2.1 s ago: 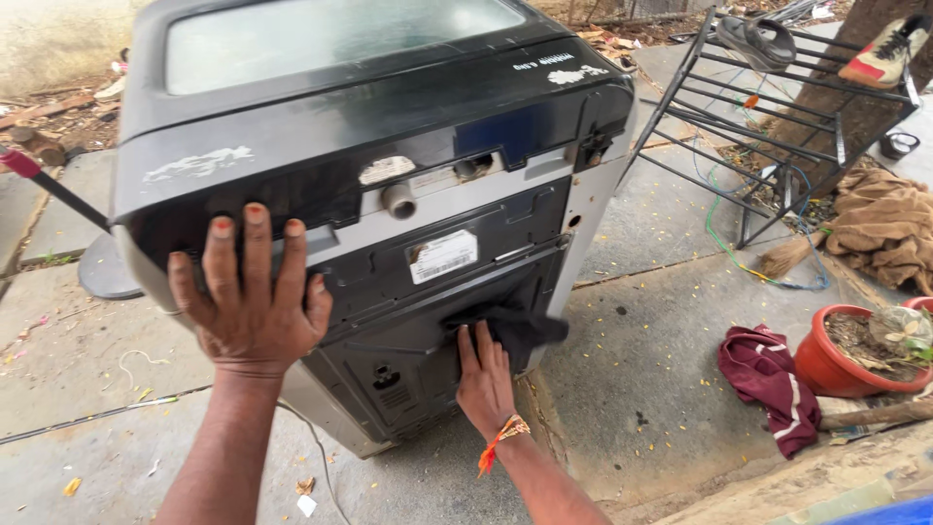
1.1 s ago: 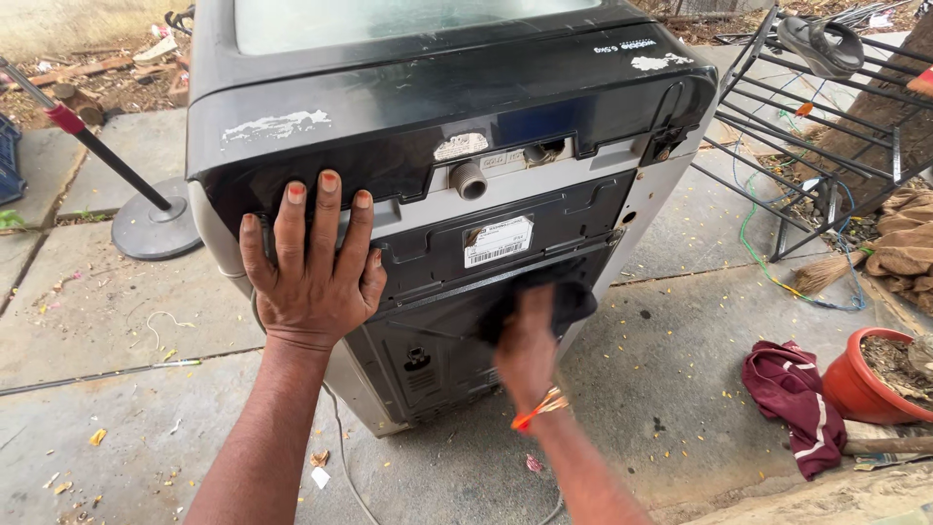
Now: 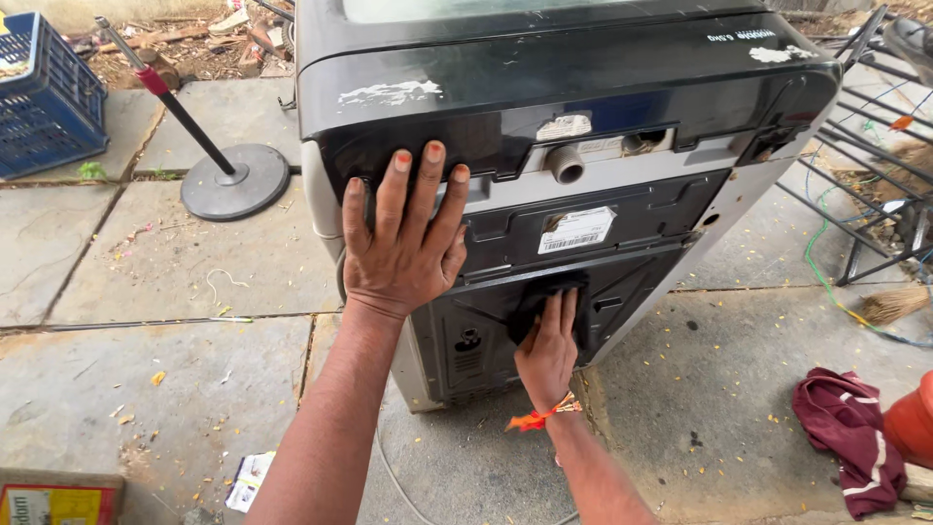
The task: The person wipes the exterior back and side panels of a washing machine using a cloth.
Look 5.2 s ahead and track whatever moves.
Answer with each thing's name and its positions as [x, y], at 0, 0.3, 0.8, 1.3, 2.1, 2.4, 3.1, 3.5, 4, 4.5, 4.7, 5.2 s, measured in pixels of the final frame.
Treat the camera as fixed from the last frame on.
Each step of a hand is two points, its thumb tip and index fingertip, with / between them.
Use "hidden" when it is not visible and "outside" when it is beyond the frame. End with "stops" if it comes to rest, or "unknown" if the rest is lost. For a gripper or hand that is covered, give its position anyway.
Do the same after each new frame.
black cloth: [548, 303] [484, 336] [485, 330] [473, 321] [464, 323] [489, 321] [505, 318] [608, 294] [561, 322] [583, 325] [575, 327] [578, 318]
right hand: [540, 323]/[558, 290] [476, 368]/[482, 324] [482, 371]/[473, 324] [454, 352]/[466, 313] [456, 358]/[437, 327] [473, 346]/[462, 325] [510, 331]/[478, 315] [629, 313]/[637, 280] [561, 329]/[593, 298] [587, 336]/[614, 302] [564, 342]/[593, 306] [569, 342]/[604, 297]

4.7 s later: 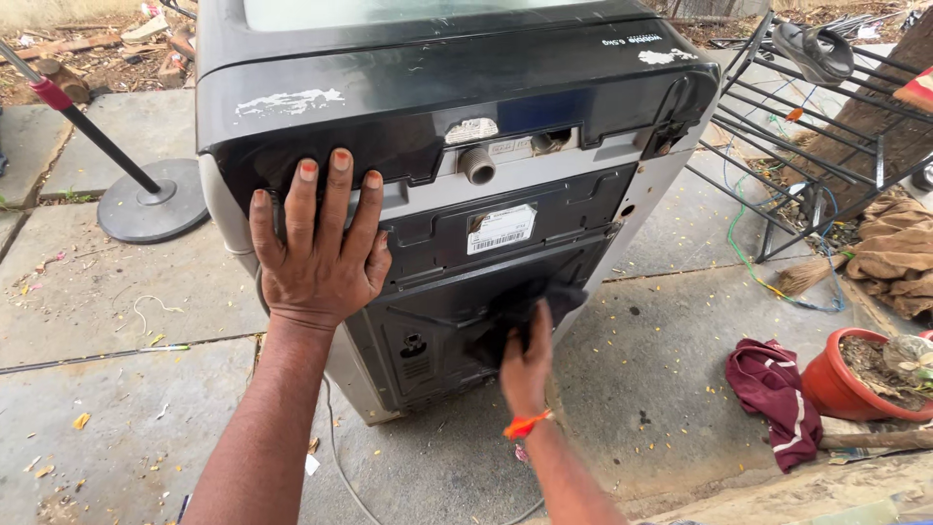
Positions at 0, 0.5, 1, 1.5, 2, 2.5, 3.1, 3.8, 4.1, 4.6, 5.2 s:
black cloth: [525, 319] [525, 310] [503, 321] [443, 359] [497, 332] [419, 349] [456, 342] [459, 325] [497, 323] [458, 361] [475, 406]
left hand: [376, 224]/[370, 174] [378, 225]/[371, 172] [378, 223]/[373, 172] [374, 221]/[368, 170] [378, 221]/[373, 170] [376, 221]/[371, 169] [379, 220]/[373, 170] [382, 220]/[376, 171] [381, 222]/[376, 170] [379, 223]/[377, 173] [386, 328]/[379, 258]
right hand: [514, 334]/[540, 298] [517, 334]/[549, 288] [515, 334]/[541, 289] [432, 374]/[450, 326] [488, 362]/[479, 327] [439, 366]/[427, 323] [465, 366]/[459, 325] [471, 335]/[471, 313] [508, 330]/[514, 313] [467, 362]/[473, 348] [497, 389]/[491, 368]

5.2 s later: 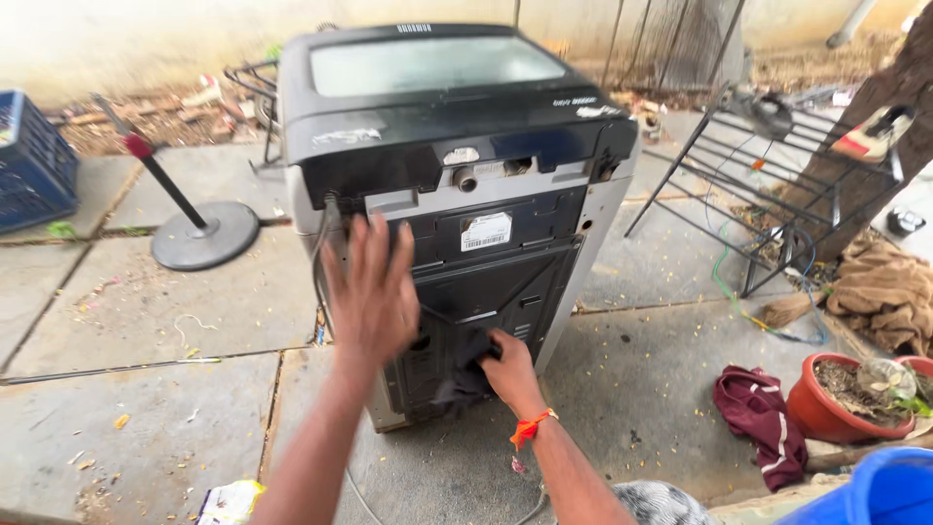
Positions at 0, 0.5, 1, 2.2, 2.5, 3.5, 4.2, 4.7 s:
black cloth: [466, 369] [519, 475] [539, 462] [507, 381] [490, 352] [539, 270] [541, 323] [530, 319]
left hand: [402, 283]/[401, 233] outside outside [480, 384]/[502, 379] [469, 347]/[475, 334] [546, 302]/[566, 287] [532, 341]/[539, 329] [534, 344]/[539, 329]
right hand: [483, 356]/[480, 341] [536, 445]/[538, 425] [582, 423]/[568, 414] [534, 364]/[525, 355] [571, 349]/[562, 345] [561, 357]/[551, 357] [580, 355]/[571, 353] [588, 352]/[579, 349]

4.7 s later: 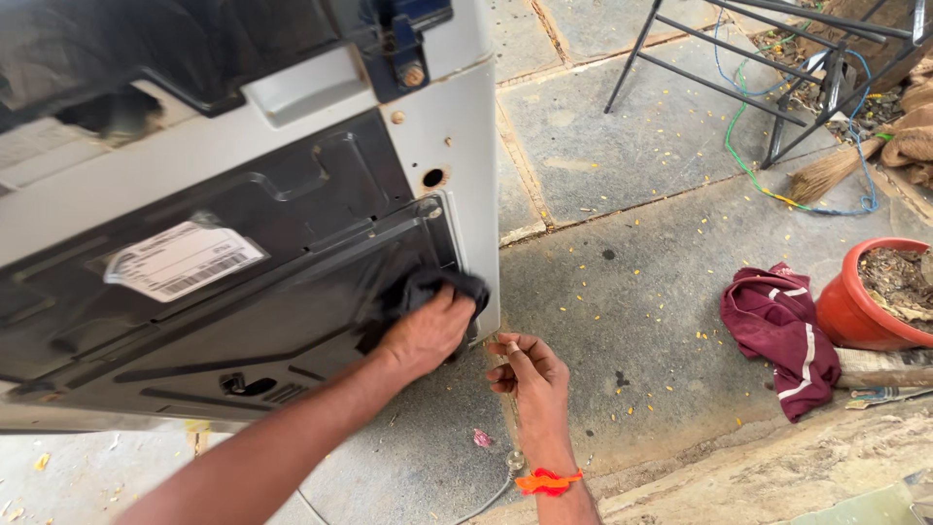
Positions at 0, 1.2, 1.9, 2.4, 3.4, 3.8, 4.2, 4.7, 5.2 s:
black cloth: [433, 296] [453, 329] [446, 317] [459, 331] [399, 473] [416, 494] [421, 485] [421, 480] [383, 490]
left hand: [443, 335]/[449, 307] [436, 363]/[462, 342] [454, 353]/[474, 322] [461, 360]/[470, 339] [366, 465]/[383, 434] [377, 460]/[402, 448] [406, 484]/[406, 442] [375, 485]/[384, 460] [368, 511]/[375, 465]
right hand: [513, 347]/[501, 341] [565, 339]/[554, 328] [560, 342]/[550, 330] [572, 341]/[562, 328] [487, 371]/[476, 368] [413, 464]/[410, 445] [417, 456]/[416, 449] [449, 424]/[454, 421] [415, 426]/[407, 435]

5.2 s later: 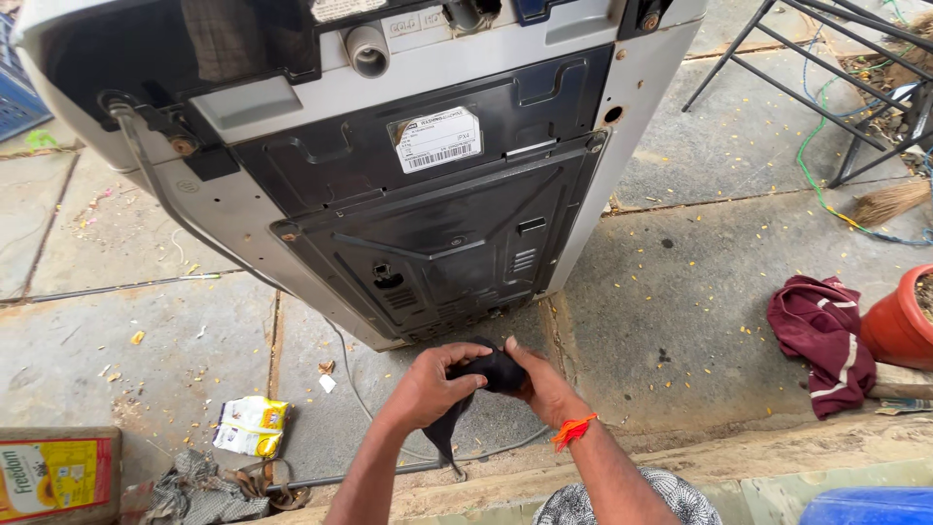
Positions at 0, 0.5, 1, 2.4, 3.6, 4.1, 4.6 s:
black cloth: [484, 379] [470, 398] [472, 385] [556, 352] [489, 277] [499, 265] [506, 257]
left hand: [483, 382]/[486, 355] [458, 409]/[454, 372] [450, 410]/[443, 393] [556, 443]/[555, 404] [414, 158]/[417, 111] [419, 146]/[418, 100] [419, 152]/[419, 102]
right hand: [512, 338]/[495, 351] [492, 399]/[476, 366] [494, 378]/[493, 364] [551, 326]/[538, 317] [433, 287]/[442, 279] [468, 270]/[512, 255] [473, 274]/[504, 253]

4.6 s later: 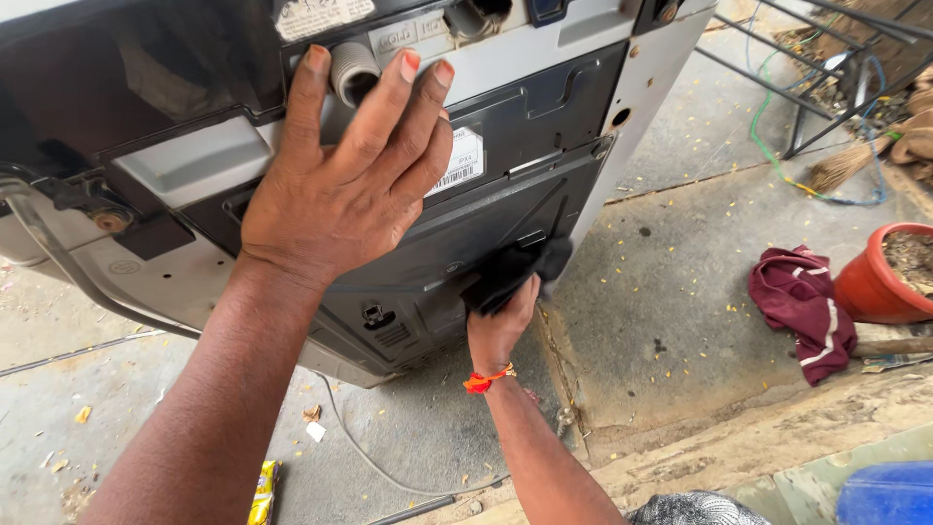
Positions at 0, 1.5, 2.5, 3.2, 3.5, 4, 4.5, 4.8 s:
black cloth: [513, 273] [537, 331] [516, 287] [513, 308] [504, 316] [517, 305] stops
left hand: [425, 176]/[426, 118] [420, 178]/[424, 115] [432, 181]/[435, 116] [431, 182]/[433, 122] [431, 189]/[435, 123] [429, 186]/[422, 133] [420, 191]/[425, 142] [420, 191]/[426, 140]
right hand: [478, 295]/[512, 269] [561, 317]/[547, 303] [488, 283]/[507, 276] [497, 304]/[505, 304] [486, 314]/[502, 312] [498, 291]/[524, 286] [482, 308]/[507, 291] [513, 299]/[531, 285]

